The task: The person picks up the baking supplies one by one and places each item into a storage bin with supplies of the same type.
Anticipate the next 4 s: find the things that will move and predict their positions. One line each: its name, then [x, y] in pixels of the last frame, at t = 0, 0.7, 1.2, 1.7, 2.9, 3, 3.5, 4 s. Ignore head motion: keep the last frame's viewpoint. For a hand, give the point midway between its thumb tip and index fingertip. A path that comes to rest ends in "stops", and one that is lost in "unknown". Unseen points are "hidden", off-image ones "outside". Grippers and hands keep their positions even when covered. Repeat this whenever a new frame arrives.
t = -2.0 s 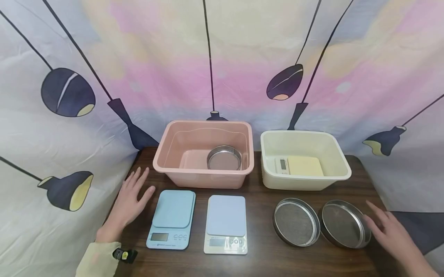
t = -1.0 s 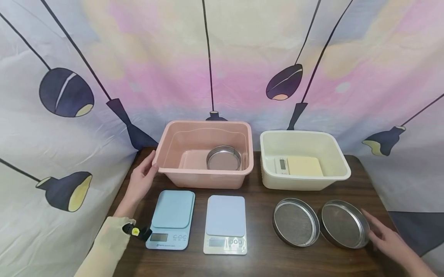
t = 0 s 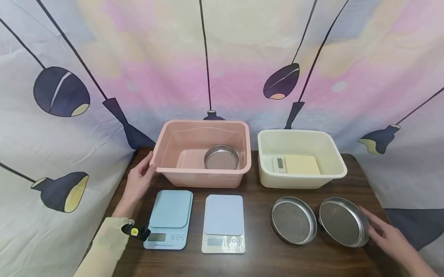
round metal sieve: [343, 222] [348, 221] [341, 216] [335, 207] [293, 165] [289, 164] [271, 149] [253, 141]
right hand: [360, 215] [363, 213] [356, 207] [348, 195] [307, 153] [304, 151] [286, 137] [267, 129]

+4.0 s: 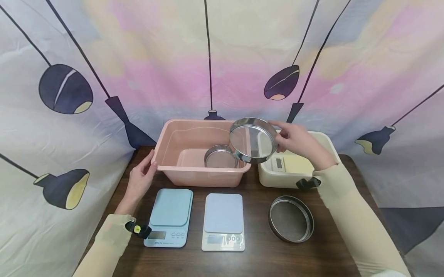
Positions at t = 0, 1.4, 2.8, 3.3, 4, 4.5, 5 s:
round metal sieve: [253, 140] [226, 136] [221, 143] [221, 144] [221, 154] stops
right hand: [267, 129] [237, 128] [231, 134] [230, 134] [233, 133] [239, 135] [253, 141]

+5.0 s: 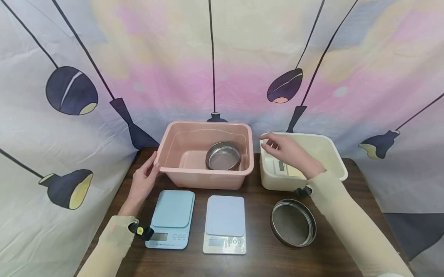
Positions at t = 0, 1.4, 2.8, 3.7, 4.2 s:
right hand: [256, 143] [293, 178] [304, 208] [303, 214] [303, 214]

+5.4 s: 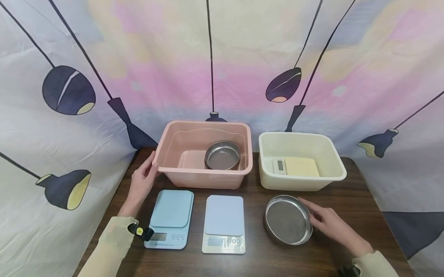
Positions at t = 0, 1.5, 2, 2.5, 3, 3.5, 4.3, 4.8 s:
round metal sieve: [289, 219] [286, 205] [282, 195] [273, 176] [261, 163] [248, 151] [231, 141] [227, 140]
right hand: [299, 209] [297, 191] [293, 181] [285, 164] [273, 149] [260, 138] [243, 130] [238, 131]

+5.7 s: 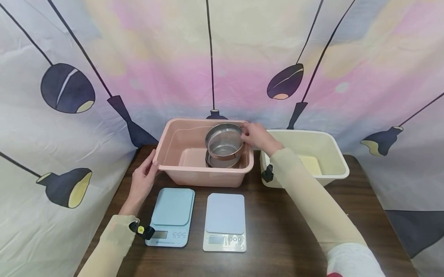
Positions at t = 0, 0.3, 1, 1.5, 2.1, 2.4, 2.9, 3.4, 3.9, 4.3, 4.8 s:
round metal sieve: [225, 142] [224, 142] [193, 158] stops
right hand: [235, 131] [234, 131] [236, 131] [244, 133] [267, 140] [282, 144] [311, 155] [335, 161] [339, 163] stops

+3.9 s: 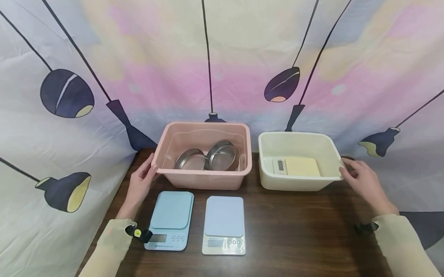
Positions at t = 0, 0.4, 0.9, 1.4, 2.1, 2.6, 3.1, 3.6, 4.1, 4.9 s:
left hand: [149, 160] [148, 160] [145, 167] [173, 183] [205, 224] [205, 227] [205, 233] [206, 229] [208, 227] [211, 230]

